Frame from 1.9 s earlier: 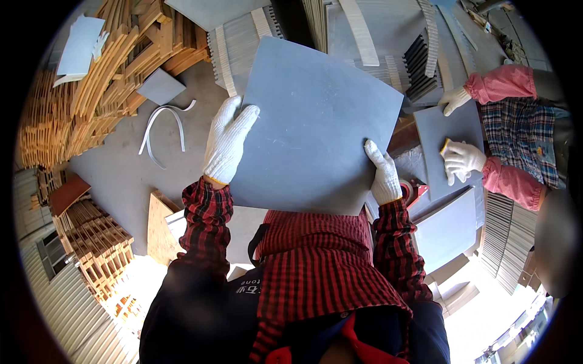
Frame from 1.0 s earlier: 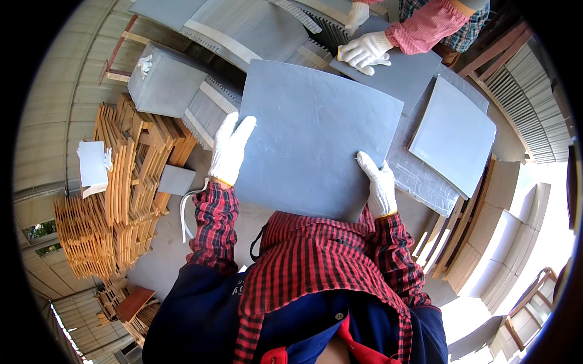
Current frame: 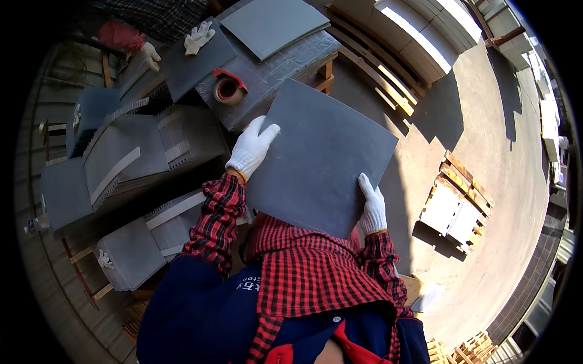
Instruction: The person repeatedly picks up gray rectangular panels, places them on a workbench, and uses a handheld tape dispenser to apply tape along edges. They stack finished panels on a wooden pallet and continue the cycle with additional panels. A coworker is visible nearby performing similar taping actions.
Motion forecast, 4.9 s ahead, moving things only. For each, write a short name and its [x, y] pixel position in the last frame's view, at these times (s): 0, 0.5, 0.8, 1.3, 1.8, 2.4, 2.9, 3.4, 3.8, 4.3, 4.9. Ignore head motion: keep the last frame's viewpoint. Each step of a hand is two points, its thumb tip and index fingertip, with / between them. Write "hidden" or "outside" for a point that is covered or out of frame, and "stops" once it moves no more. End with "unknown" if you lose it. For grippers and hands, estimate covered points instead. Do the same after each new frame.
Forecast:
gray square stone panel: [319, 159] [408, 220] [434, 239] [449, 240] [463, 252] [465, 238] [470, 228] [461, 224] [458, 224] [464, 223] [464, 223]
left hand: [274, 128]/[261, 119] [415, 181]/[403, 165] [456, 206]/[448, 192] [457, 205]/[450, 196] [433, 206]/[425, 201] [436, 270]/[429, 267] [431, 270]/[424, 270] [428, 272]/[421, 272] [429, 271]/[422, 272] [431, 273]/[424, 273] [441, 268]/[436, 267]
right hand: [361, 178]/[358, 174] [418, 254]/[416, 246] [435, 272]/[433, 261] [453, 266]/[450, 259] [461, 266]/[459, 263] [460, 251]/[459, 249] [468, 240]/[466, 237] [457, 238]/[456, 237] [454, 238]/[451, 237] [460, 237]/[460, 232] [428, 282]/[425, 278]

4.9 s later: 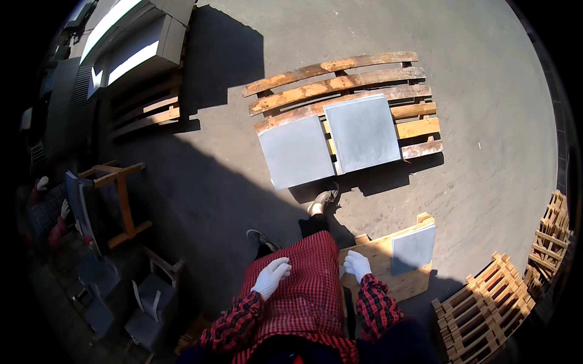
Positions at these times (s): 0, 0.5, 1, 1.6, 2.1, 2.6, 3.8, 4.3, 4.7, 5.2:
gray square stone panel: hidden hidden [103, 282] [103, 282] [103, 282] [103, 282] [97, 283] [99, 275] [111, 294] [127, 296]
left hand: [284, 265]/[287, 260] [186, 294]/[189, 289] [152, 288]/[155, 281] [164, 312]/[166, 308] [143, 309]/[145, 305] [118, 297]/[121, 293] [107, 292]/[114, 290] [99, 286]/[100, 283] [116, 307]/[121, 305] [149, 309]/[148, 298]
right hand: [349, 256]/[346, 250] [291, 253]/[292, 244] [229, 246]/[229, 242] [128, 241]/[130, 239] [135, 271]/[136, 271] [100, 277]/[98, 275] [93, 278]/[93, 281] [95, 267]/[95, 267] [101, 287]/[100, 283] [109, 302]/[111, 298]

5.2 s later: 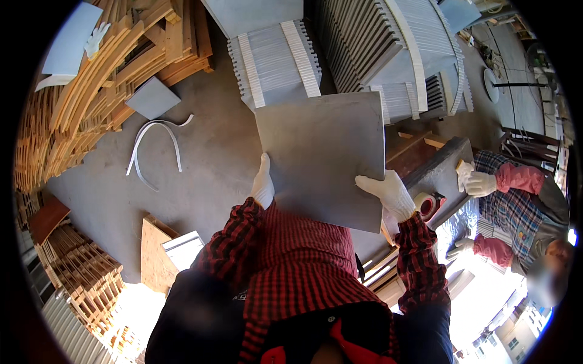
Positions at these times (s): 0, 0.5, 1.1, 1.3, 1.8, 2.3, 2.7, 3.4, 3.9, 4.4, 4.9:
gray square stone panel: [322, 159] [347, 196] [338, 195] [342, 196] [372, 184] [397, 191] [400, 192] [396, 190] [389, 184] [398, 191] [394, 193]
red tape dispenser: [427, 205] [427, 205] [427, 205] [426, 204] [415, 245] stops
loose white work glove: [465, 173] [465, 173] [465, 173] [465, 173] [465, 173] [465, 173] [453, 194] [386, 194] [431, 184] [417, 147] [415, 148]
left hand: [263, 154]/[281, 157] [321, 161]/[311, 161] [320, 172]/[311, 173] [332, 173]/[316, 173] [366, 156]/[349, 158] [393, 158]/[376, 161] [386, 153]/[377, 163] [379, 140]/[376, 153] [376, 146]/[370, 150] stops
right hand: [361, 177]/[358, 177] [369, 225]/[366, 221] [416, 215]/[422, 216] [420, 208]/[425, 208] [413, 248]/[419, 244] [457, 181]/[473, 182] [446, 193]/[450, 191] [374, 207]/[381, 187] [415, 182]/[425, 177] [405, 144]/[419, 134] [402, 148]/[418, 138]

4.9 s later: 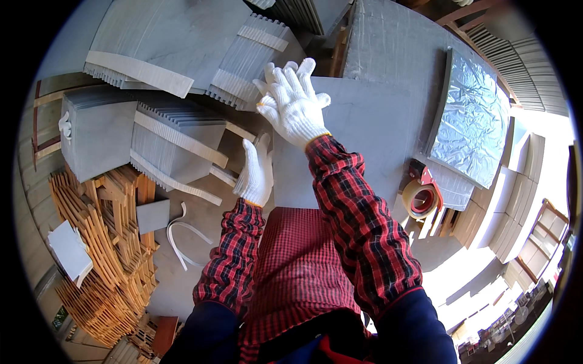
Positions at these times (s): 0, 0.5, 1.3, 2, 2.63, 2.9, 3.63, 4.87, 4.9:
gray square stone panel: [343, 146] [331, 143] [340, 142] [342, 142] [341, 144] [338, 144] [334, 152] [514, 182] [515, 179]
loose white work glove: [290, 89] [393, 110] [275, 208] [418, 72] stops
left hand: [245, 140]/[270, 134] [274, 140]/[277, 138] [280, 137]/[275, 139] [286, 143]/[289, 144] [283, 206]/[289, 180] [279, 171]/[285, 169] [250, 162]/[268, 161] [472, 87]/[492, 74] [470, 87]/[490, 74]
right hand: [268, 112]/[275, 79] [363, 126]/[376, 112] [263, 227]/[266, 211] [394, 82]/[404, 61] [387, 201]/[395, 195] [386, 204]/[384, 202] [363, 273]/[366, 251] [508, 244]/[506, 235] [508, 242]/[507, 233]

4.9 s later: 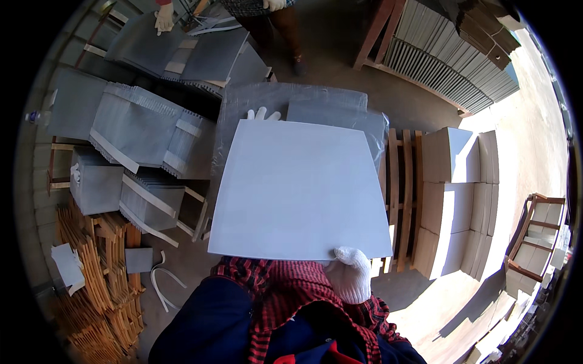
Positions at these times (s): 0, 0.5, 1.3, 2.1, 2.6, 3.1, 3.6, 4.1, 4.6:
gray square stone panel: [301, 188] [326, 154] [335, 148] [336, 150] [331, 151] [332, 149] [333, 149] [325, 154] [325, 154]
left hand: [238, 138]/[252, 120] [269, 151]/[280, 150] [304, 193]/[312, 196] [303, 208]/[308, 208] [288, 174]/[270, 170] [291, 177]/[275, 173] [297, 180]/[284, 174] [178, 200]/[185, 187] [179, 263]/[186, 258]
right hand: [341, 253]/[336, 244] [356, 205]/[351, 204] [338, 187]/[335, 184] [351, 205]/[349, 212] [365, 174]/[379, 171] [370, 178]/[380, 173] [374, 173]/[374, 169] [345, 216]/[361, 207] [290, 216]/[309, 205]

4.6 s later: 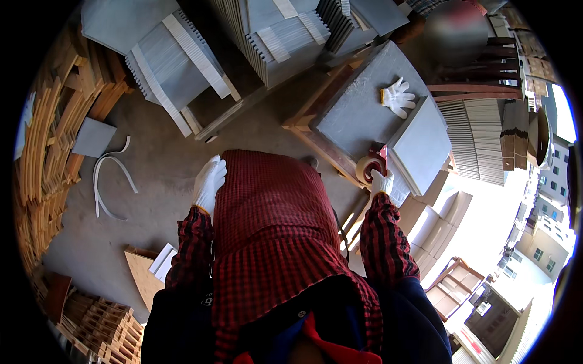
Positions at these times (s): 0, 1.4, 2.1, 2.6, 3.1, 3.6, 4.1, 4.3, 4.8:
red tape dispenser: [373, 166] [359, 143] stops
left hand: [215, 161]/[219, 157] [399, 158]/[386, 166] [396, 159]/[384, 161] [369, 178]/[367, 175] [233, 196]/[239, 196] [192, 167]/[195, 166] [159, 113]/[153, 114] [158, 104]/[152, 102] [159, 105]/[156, 102]
right hand: [372, 169]/[383, 168] [431, 117]/[429, 116] [428, 116]/[425, 115] [413, 125]/[417, 115] [269, 185]/[263, 174] [230, 148]/[230, 141] [240, 120]/[242, 115] [242, 133]/[245, 129] [192, 142]/[199, 140]

